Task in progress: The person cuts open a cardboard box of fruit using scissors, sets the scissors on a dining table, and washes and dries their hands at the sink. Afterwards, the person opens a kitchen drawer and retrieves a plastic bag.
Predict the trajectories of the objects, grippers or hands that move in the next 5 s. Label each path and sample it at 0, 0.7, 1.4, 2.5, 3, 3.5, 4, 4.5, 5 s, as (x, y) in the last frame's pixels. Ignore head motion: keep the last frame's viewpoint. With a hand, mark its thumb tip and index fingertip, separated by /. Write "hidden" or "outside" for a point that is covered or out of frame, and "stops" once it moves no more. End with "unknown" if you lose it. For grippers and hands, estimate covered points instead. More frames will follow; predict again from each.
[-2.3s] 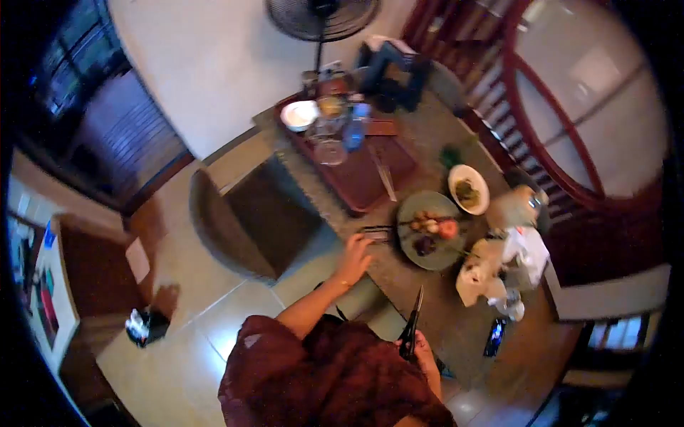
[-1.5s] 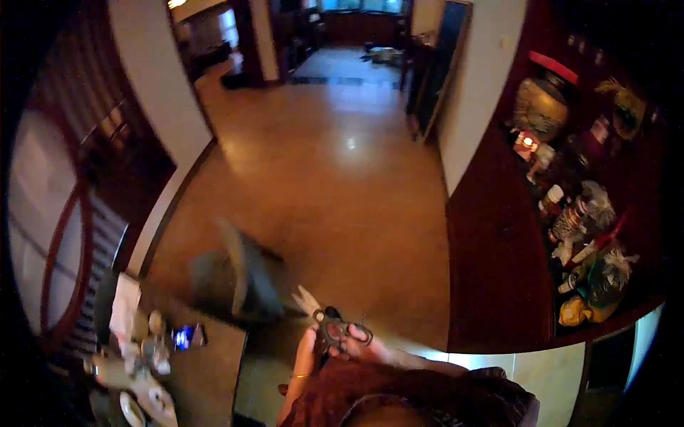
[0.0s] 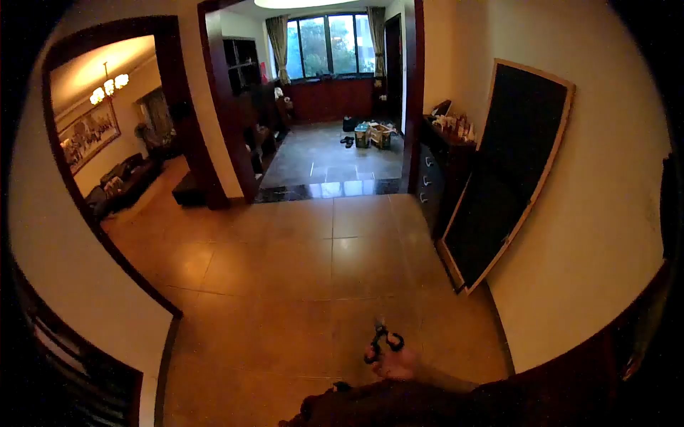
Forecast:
black-handled scissors: (382, 334) (304, 177) (303, 140) (329, 101) (341, 95) (343, 94) (348, 93) (350, 94) (343, 106)
left hand: (286, 380)/(289, 378) (248, 230)/(251, 232) (249, 158)/(250, 159) (291, 125)/(291, 127) (307, 136)/(308, 137) (312, 126)/(312, 127) (319, 109)/(319, 110) (325, 110)/(325, 111) (309, 111)/(309, 112)
right hand: (397, 331)/(377, 337) (307, 181)/(298, 189) (300, 144)/(296, 147) (327, 102)/(324, 105) (340, 96)/(338, 98) (342, 94)/(340, 97) (346, 93)/(345, 95) (349, 93)/(347, 96) (343, 106)/(340, 107)

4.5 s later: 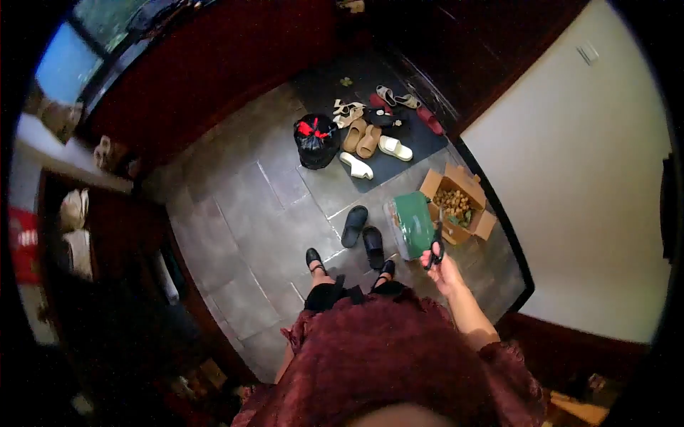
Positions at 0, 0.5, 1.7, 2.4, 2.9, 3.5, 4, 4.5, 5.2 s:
black-handled scissors: (438, 235) (408, 298) (446, 332) (420, 307) (410, 311) (409, 312) (423, 300) (439, 269) (454, 273)
open cardboard box of longans: (456, 207) (456, 207) (456, 207) (456, 207) (454, 205) (456, 253) (454, 270) (453, 270) (460, 270)
left hand: (310, 298)/(306, 295) (232, 293)/(230, 290) (385, 184)/(384, 183) (461, 238)/(469, 227) (468, 232)/(471, 225) (440, 277)/(444, 278) (434, 293)/(446, 297) (393, 225)/(419, 221) (402, 238)/(419, 228)
right hand: (436, 243)/(427, 253) (408, 295)/(395, 301) (445, 333)/(433, 338) (418, 303)/(411, 298) (405, 307)/(403, 299) (402, 313)/(403, 301) (415, 301)/(414, 290) (430, 267)/(429, 270) (445, 275)/(447, 279)

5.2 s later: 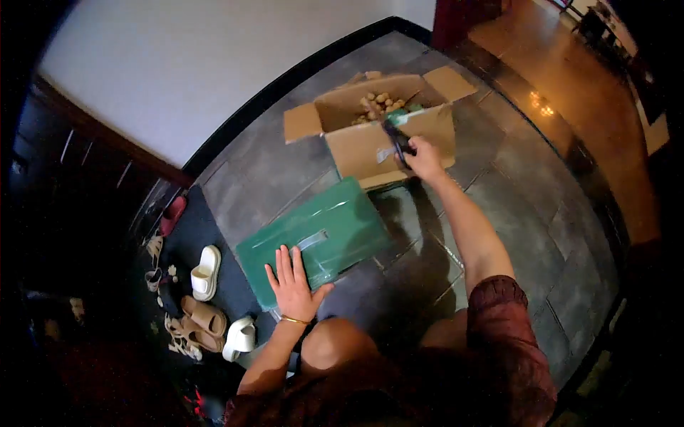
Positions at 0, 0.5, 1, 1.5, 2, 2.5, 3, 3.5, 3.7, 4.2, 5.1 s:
black-handled scissors: (394, 136) (449, 194) (464, 247) (440, 226) (452, 184) (472, 244) (453, 273) (457, 285) (449, 278) (438, 284) (455, 279)
green-topped fruit box with handle: (314, 240) (314, 240) (314, 240) (314, 240) (373, 236) (405, 219) (397, 221) (394, 220) (399, 222) (397, 220) (386, 220)
open cardboard box of longans: (385, 124) (391, 135) (409, 122) (405, 118) stops
left hand: (330, 284)/(294, 249) (337, 126)/(317, 125) (356, 101)/(340, 91) (235, 219)/(222, 208) (315, 272)/(331, 270) (371, 252)/(349, 237) (381, 215)/(375, 207) (379, 213)/(372, 206) (389, 221)/(381, 206) (387, 219)/(383, 199) (338, 245)/(339, 224)
right hand: (403, 154)/(409, 148) (453, 221)/(461, 221) (458, 274)/(472, 279) (430, 251)/(431, 251) (437, 208)/(437, 202) (487, 257)/(458, 276) (476, 288)/(453, 306) (476, 296)/(450, 319) (459, 293)/(431, 316) (438, 299)/(419, 317) (467, 303)/(449, 315)

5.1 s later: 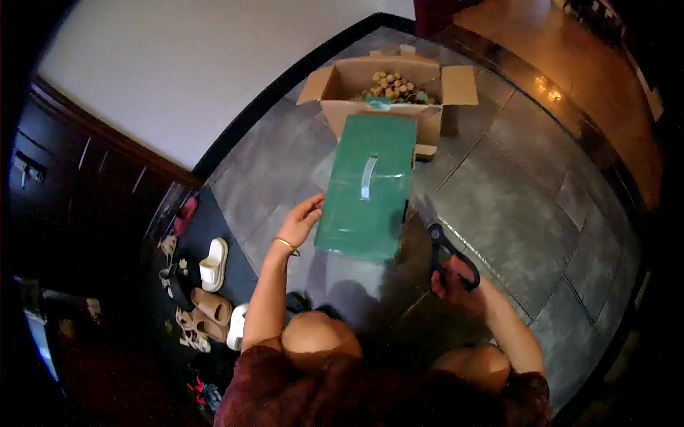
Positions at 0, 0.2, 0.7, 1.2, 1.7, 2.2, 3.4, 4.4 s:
black-handled scissors: (437, 235) (432, 236) (440, 273) (452, 247) (449, 249) (452, 251) (434, 264) (455, 228)
green-topped fruit box with handle: (368, 186) (368, 187) (373, 186) (404, 182) (405, 182) (400, 185) (392, 180) (389, 185)
left hand: (321, 212)/(323, 194) (325, 221)/(327, 204) (339, 258)/(321, 216) (377, 264)/(401, 216) (378, 230)/(414, 221) (380, 231)/(413, 224) (371, 230)/(403, 222) (384, 232)/(395, 234)
right hand: (452, 258)/(437, 277) (443, 261)/(433, 275) (464, 300)/(474, 277) (477, 268)/(483, 244) (475, 267)/(477, 240) (478, 271)/(483, 247) (465, 272)/(469, 272) (468, 266)/(484, 244)

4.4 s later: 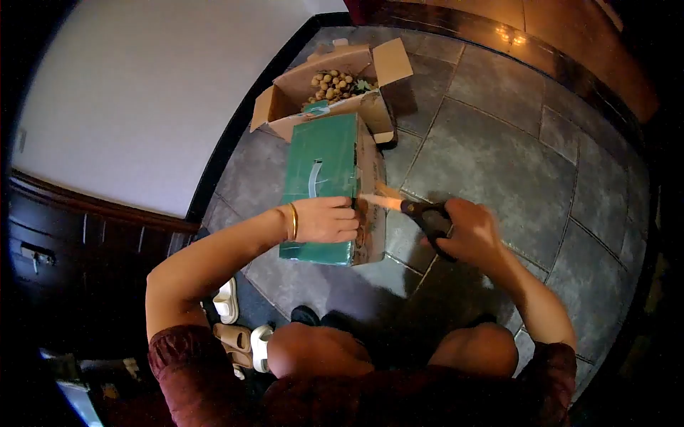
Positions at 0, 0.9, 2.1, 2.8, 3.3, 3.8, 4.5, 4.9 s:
black-handled scissors: (411, 208) (398, 250) (389, 250) (391, 266) (408, 213) (392, 189) (389, 182) (386, 202)
left hand: (338, 233)/(349, 231) (331, 231)/(355, 222) (332, 232)/(357, 227) (333, 242)/(345, 241) (326, 241)/(337, 242) (332, 242)/(341, 243) (334, 245)/(346, 245) (339, 246)/(351, 247)
right hand: (437, 244)/(449, 217) (436, 266)/(432, 234) (430, 264)/(426, 239) (422, 290)/(431, 273) (435, 244)/(445, 217) (424, 210)/(428, 186) (422, 184)/(422, 171) (417, 224)/(425, 214)

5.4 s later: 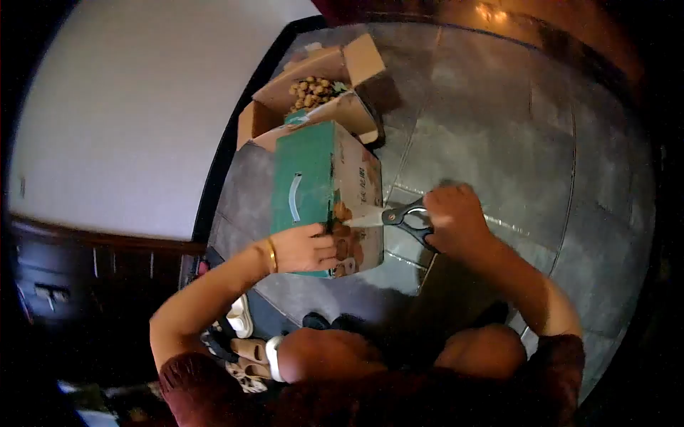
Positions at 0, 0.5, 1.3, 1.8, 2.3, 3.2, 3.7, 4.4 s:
black-handled scissors: (392, 216) (379, 229) (364, 236) (376, 244) (384, 241) (388, 276) (381, 274) (440, 256)
green-topped fruit box with handle: (321, 196) (329, 189) (326, 188) (311, 195) (305, 199) (299, 208) (299, 208) (317, 203)
left hand: (318, 260)/(329, 259) (310, 259)/(321, 259) (320, 280)/(332, 274) (344, 268)/(291, 222) (309, 249)/(334, 239) (322, 262)/(327, 258) (323, 257)/(330, 252) (322, 264)/(331, 260)
right hand: (433, 231)/(432, 208) (419, 236)/(416, 219) (396, 251)/(401, 253) (398, 271)/(423, 250) (408, 259)/(424, 242) (427, 288)/(420, 263) (425, 283)/(413, 261) (470, 275)/(475, 255)

